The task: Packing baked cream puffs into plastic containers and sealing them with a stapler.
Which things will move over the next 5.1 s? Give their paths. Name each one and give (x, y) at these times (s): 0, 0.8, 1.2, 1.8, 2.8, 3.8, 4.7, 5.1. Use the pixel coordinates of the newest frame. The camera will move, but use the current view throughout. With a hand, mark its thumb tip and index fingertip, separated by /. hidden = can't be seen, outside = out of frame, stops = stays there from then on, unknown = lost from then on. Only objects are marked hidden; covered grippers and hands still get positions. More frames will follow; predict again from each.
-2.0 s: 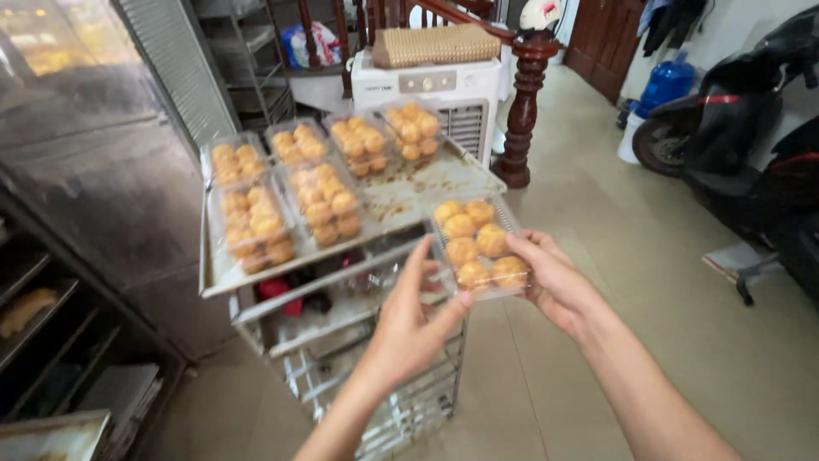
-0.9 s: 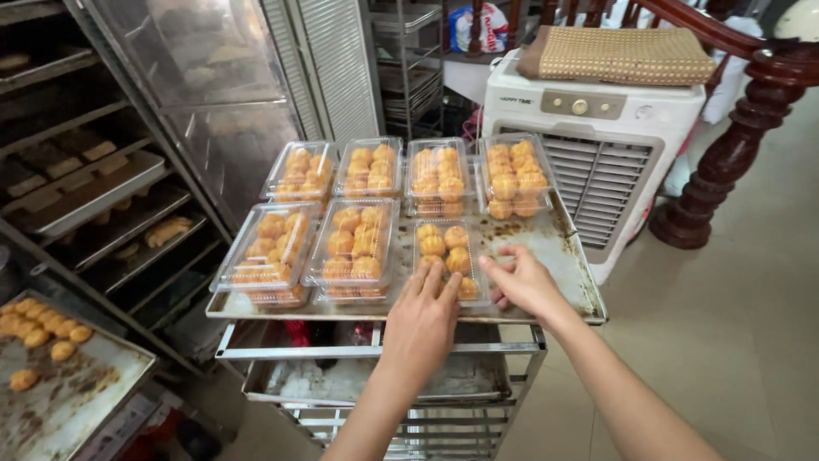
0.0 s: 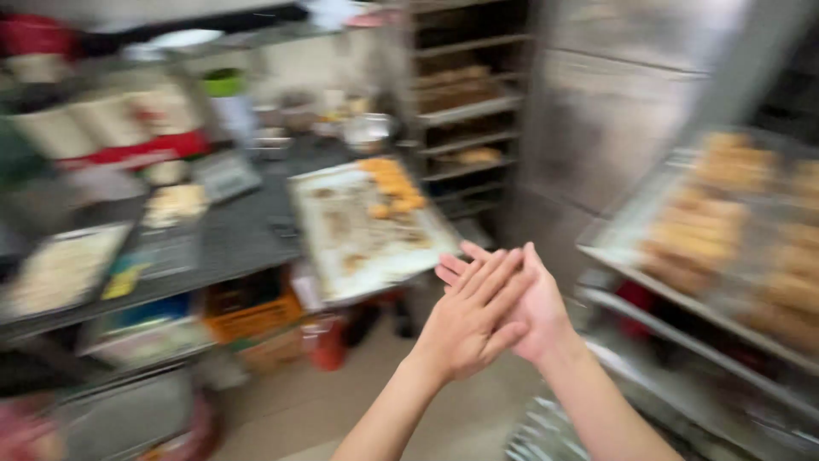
clear plastic clamshell container: (169, 250) (169, 250) (169, 250) (192, 248) (247, 206) stops
golden cream puff: (379, 211) (379, 211) (379, 211) (379, 211) (377, 214) (232, 211) stops
left hand: (526, 324)/(526, 271) (127, 291)/(123, 281) (125, 254)/(118, 251) (167, 242)/(156, 241) (249, 182)/(249, 176) (229, 211)/(235, 217) (318, 189)/(324, 191) (316, 187)/(322, 189)
right hand: (532, 242)/(474, 247) (250, 222)/(251, 227) (274, 239)/(276, 219) (275, 222)/(273, 211) (369, 216)/(385, 211) (231, 214)/(242, 213) (409, 204)/(420, 205) (376, 188)/(389, 182)

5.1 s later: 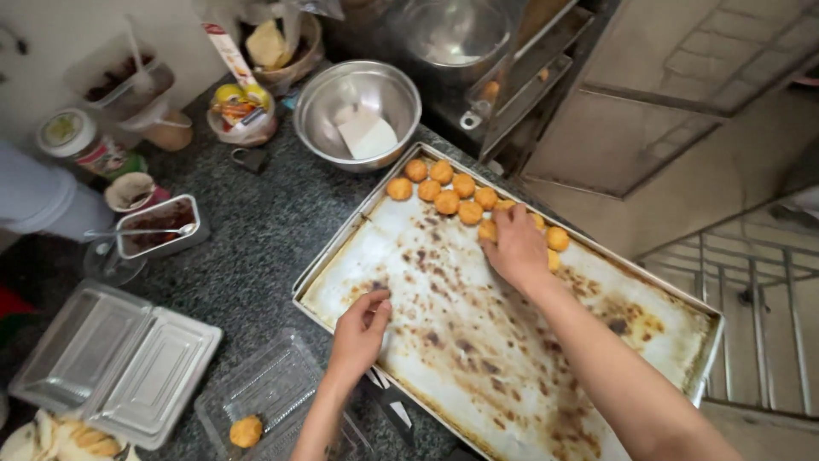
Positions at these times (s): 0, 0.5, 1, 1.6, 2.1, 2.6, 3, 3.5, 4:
golden cream puff: (488, 232) (428, 254) (273, 400) (273, 411) stops
golden cream puff: (447, 202) (447, 202) (447, 202) (447, 202) (445, 203) (394, 239) (288, 386) (298, 392) (298, 392)
left hand: (387, 308)/(388, 297) (287, 337)/(288, 323) (226, 407)/(228, 395) (249, 369)/(253, 356) (316, 319)/(318, 307) (275, 342)/(278, 331) (238, 398)/(242, 383) (257, 374)/(262, 360) (335, 313)/(339, 301)
right hand: (485, 245)/(496, 221) (419, 266)/(433, 239) (265, 420)/(265, 393) (326, 326)/(326, 303) (438, 219)/(450, 191) (386, 253)/(397, 227) (289, 402)/(286, 369) (322, 343)/(320, 322) (466, 223)/(480, 200)

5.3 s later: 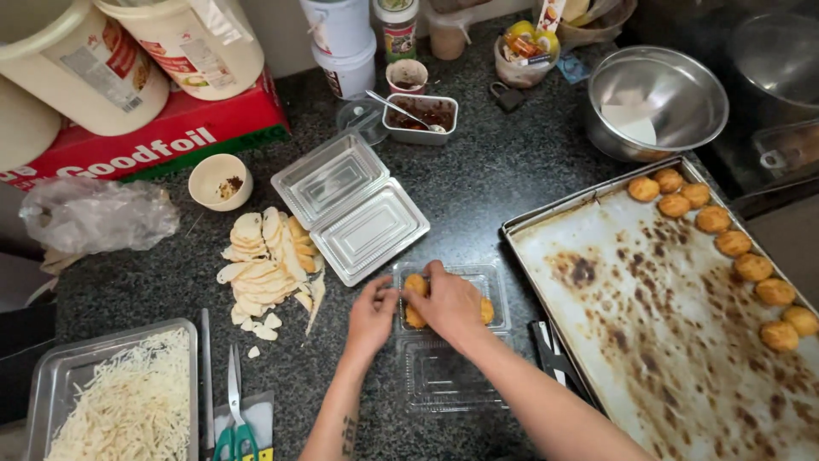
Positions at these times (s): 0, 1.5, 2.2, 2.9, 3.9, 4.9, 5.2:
golden cream puff: (642, 188) (612, 209) (442, 281) stops
golden cream puff: (673, 205) (673, 205) (673, 205) (673, 205) (680, 210) (521, 269) (477, 271)
golden cream puff: (779, 336) (779, 336) (779, 336) (779, 336) (746, 330) (542, 269) (498, 269)
left hand: (395, 294)/(391, 281) (452, 244)/(453, 235) (382, 278)/(383, 268) (507, 253)/(509, 244) (684, 222)/(687, 195) (523, 289)/(519, 253) (476, 286)/(474, 256)
right hand: (408, 291)/(428, 279) (607, 210)/(616, 198) (436, 286)/(451, 271) (644, 275)/(662, 267) (721, 334)/(749, 316) (542, 284)/(536, 259) (498, 285)/(491, 260)

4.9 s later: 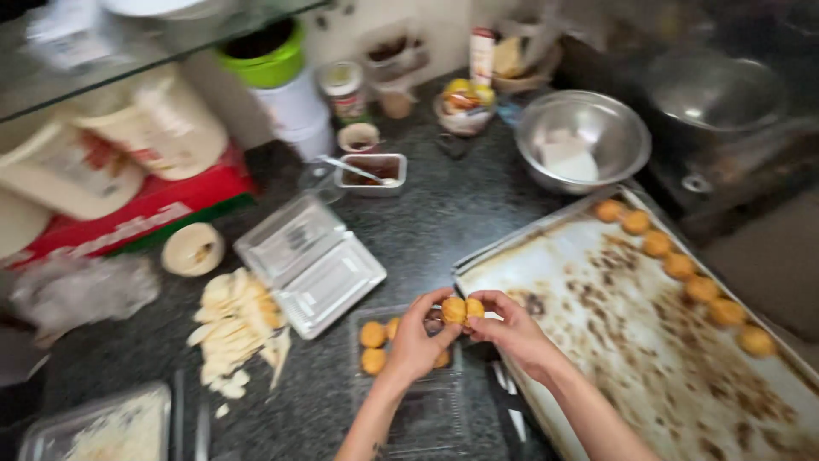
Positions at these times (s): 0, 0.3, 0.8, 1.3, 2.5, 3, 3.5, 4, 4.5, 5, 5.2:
clear plastic clamshell container: (412, 378) (412, 378) (412, 378) (412, 378) outside (361, 443) outside outside outside (408, 438) (411, 435)
black stapler: (509, 402) (509, 402) (509, 402) (509, 402) (470, 405) (510, 460) outside outside outside outside outside
golden cream puff: (453, 310) (411, 315) (412, 318) (404, 326) (404, 326) hidden hidden hidden hidden hidden hidden
golden cream puff: (473, 309) (431, 312) (428, 317) (419, 325) (419, 325) hidden hidden hidden hidden hidden hidden
left hand: (456, 330)/(450, 294) (411, 331)/(409, 301) (412, 337)/(412, 298) (394, 350)/(394, 329) outside/(232, 460) outside/(356, 426) outside/(433, 452) outside/(433, 454) outside/(433, 455) outside/(393, 420) outside/(365, 431)
right hand: (475, 323)/(471, 298) (432, 328)/(428, 303) (435, 331)/(431, 305) (455, 335)/(455, 317) (473, 433)/(492, 409) (531, 448)/outside outside outside outside outside outside

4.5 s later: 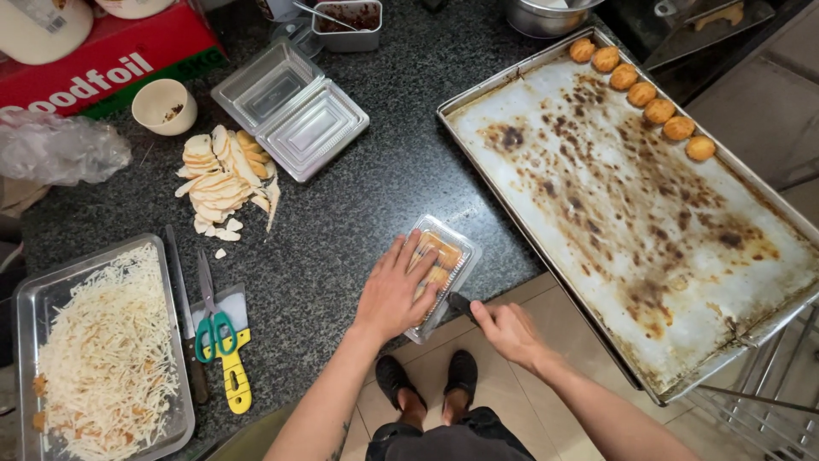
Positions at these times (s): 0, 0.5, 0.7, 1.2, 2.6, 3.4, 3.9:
clear plastic clamshell container: (435, 275) (409, 251) (412, 251) (423, 250) (424, 250) (399, 240) (282, 253)
black stapler: (467, 309) (527, 288) (541, 277) (537, 278) (474, 309) (534, 272) (458, 219)
left hand: (434, 287)/(435, 252) (418, 261)/(397, 228) (400, 272)/(371, 245) (441, 294)/(437, 308) (447, 304)/(447, 311) (371, 292)/(379, 293) (319, 276)/(293, 253)
right hand: (476, 305)/(493, 339) (509, 285)/(502, 290) (518, 294)/(511, 261) (513, 276)/(516, 303) (488, 303)/(498, 341) (525, 267)/(502, 271) (448, 237)/(435, 220)

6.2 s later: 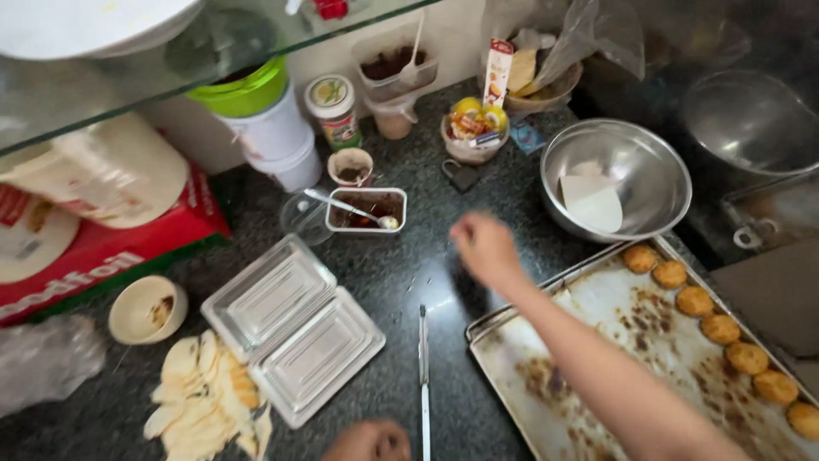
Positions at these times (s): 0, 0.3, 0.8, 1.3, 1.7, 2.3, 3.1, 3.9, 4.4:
small blue staple box: hidden (482, 138) (483, 138) (451, 204) (440, 356) (457, 421) outside outside outside
left hand: (402, 429)/(402, 429) (405, 326)/(406, 318) (414, 305)/(416, 299) (414, 281)/(414, 270) (410, 353)/(421, 341) (426, 392)/(448, 390) outside outside outside
right hand: (459, 235)/(463, 234) (493, 150)/(478, 124) (494, 146)/(482, 126) (469, 205)/(468, 195) (439, 384)/(442, 350) (459, 457)/(448, 426) outside outside outside

